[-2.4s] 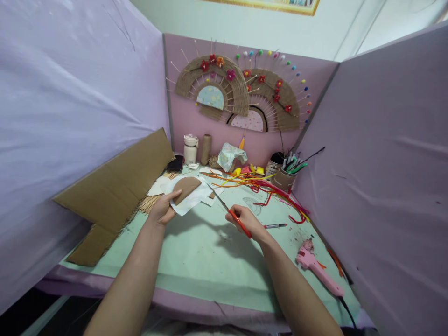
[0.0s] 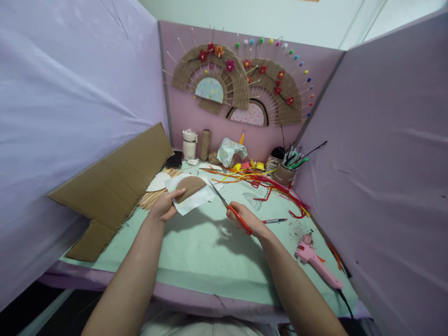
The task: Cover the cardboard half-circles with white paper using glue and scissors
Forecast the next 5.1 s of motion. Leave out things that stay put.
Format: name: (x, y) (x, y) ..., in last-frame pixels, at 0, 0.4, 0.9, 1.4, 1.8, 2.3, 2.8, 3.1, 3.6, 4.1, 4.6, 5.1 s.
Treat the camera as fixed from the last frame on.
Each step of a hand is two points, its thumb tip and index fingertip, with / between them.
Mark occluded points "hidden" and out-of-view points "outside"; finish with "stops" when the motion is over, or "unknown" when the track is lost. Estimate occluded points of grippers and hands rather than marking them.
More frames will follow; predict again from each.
cardboard half-circle on white paper: (191, 189) (192, 190) (191, 190) (192, 191) (194, 193) (195, 193) (195, 193) (196, 193) (196, 195) (196, 195) (199, 197) (199, 197)
left hand: (188, 190)/(191, 180) (189, 190)/(192, 180) (189, 190)/(191, 180) (190, 190)/(193, 180) (192, 192)/(194, 183) (193, 192)/(194, 182) (193, 193)/(194, 182) (194, 193)/(196, 183) (195, 194)/(196, 182) (194, 194)/(195, 183) (197, 198)/(198, 186) (197, 198)/(199, 186)

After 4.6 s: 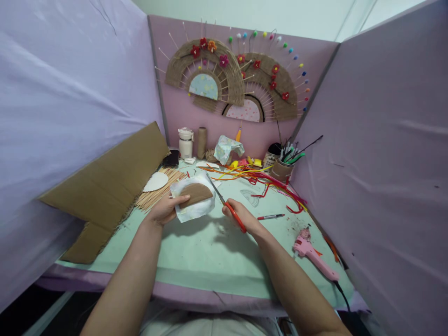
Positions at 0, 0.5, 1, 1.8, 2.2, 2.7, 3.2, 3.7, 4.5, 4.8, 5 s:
red-handled scissors: (225, 203) (226, 203) (227, 204) (229, 206) (228, 207) (229, 207) stops
right hand: (220, 208)/(229, 212) (222, 207)/(229, 212) (228, 205)/(226, 215) (231, 208)/(230, 218) (229, 209)/(231, 219) (228, 209)/(234, 218) (228, 213)/(236, 217) (230, 216)/(237, 217) stops

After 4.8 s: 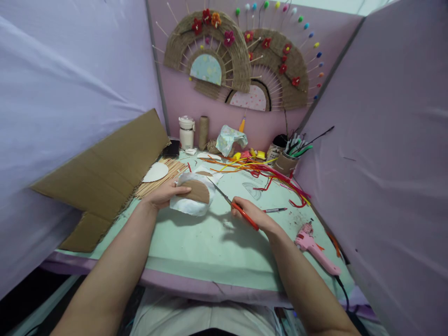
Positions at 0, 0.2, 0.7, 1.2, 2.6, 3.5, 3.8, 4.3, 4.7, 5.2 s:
cardboard half-circle on white paper: (194, 192) (194, 194) (194, 193) (193, 193) (195, 200) (195, 201) (195, 202) (195, 200) (197, 181) (202, 183)
left hand: (193, 190)/(197, 183) (192, 190)/(197, 183) (193, 190)/(197, 183) (191, 189)/(196, 182) (192, 195)/(198, 186) (191, 196)/(197, 189) (192, 197)/(198, 189) (192, 195)/(197, 190) (188, 177)/(191, 172) (195, 178)/(199, 175)

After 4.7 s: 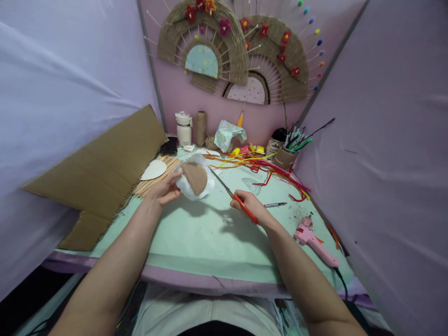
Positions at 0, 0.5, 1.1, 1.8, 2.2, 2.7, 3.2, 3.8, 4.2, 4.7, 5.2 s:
cardboard half-circle on white paper: (195, 177) (200, 179) (195, 182) (199, 186) (199, 186) (199, 187) (198, 186) (196, 187) stops
left hand: (186, 174)/(189, 169) (193, 175)/(198, 171) (191, 178)/(195, 171) (198, 184)/(200, 176) (199, 184)/(200, 174) (199, 185)/(200, 175) (198, 185)/(200, 175) (196, 184)/(198, 173) (199, 188)/(200, 177) (197, 188)/(199, 175) (196, 187)/(198, 174)
right hand: (230, 203)/(238, 205) (226, 201)/(234, 205) (222, 204)/(231, 208) (225, 201)/(231, 211) (224, 202)/(231, 211) (225, 201)/(230, 210) (223, 204)/(233, 209) (225, 207)/(233, 208) (224, 206)/(233, 209) (227, 206)/(235, 208) (230, 208)/(237, 207)

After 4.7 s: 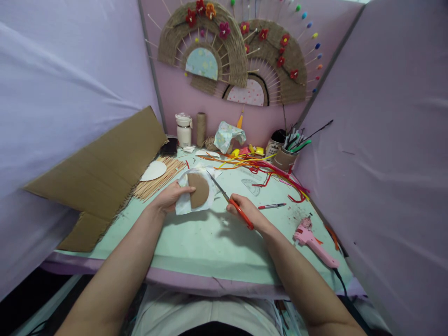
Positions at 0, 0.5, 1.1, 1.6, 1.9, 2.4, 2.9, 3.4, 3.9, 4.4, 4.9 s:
cardboard half-circle on white paper: (197, 190) (195, 190) (194, 190) (196, 194) (196, 196) (195, 197) (194, 198) (195, 203) (195, 204) (195, 205) (196, 210)
left hand: (197, 189)/(199, 176) (196, 188)/(197, 175) (194, 187)/(196, 175) (195, 192)/(200, 184) (196, 194)/(199, 189) (196, 194)/(198, 191) (195, 192)/(197, 191) (197, 197)/(200, 195) (198, 199)/(200, 196) (198, 192)/(200, 194) (199, 190)/(201, 198)
right hand: (226, 207)/(234, 209) (229, 209)/(236, 207) (227, 210)/(234, 208) (227, 210)/(231, 209) (226, 211)/(231, 210) (228, 213)/(236, 209) (229, 212)/(239, 208) (230, 216)/(235, 208) stops

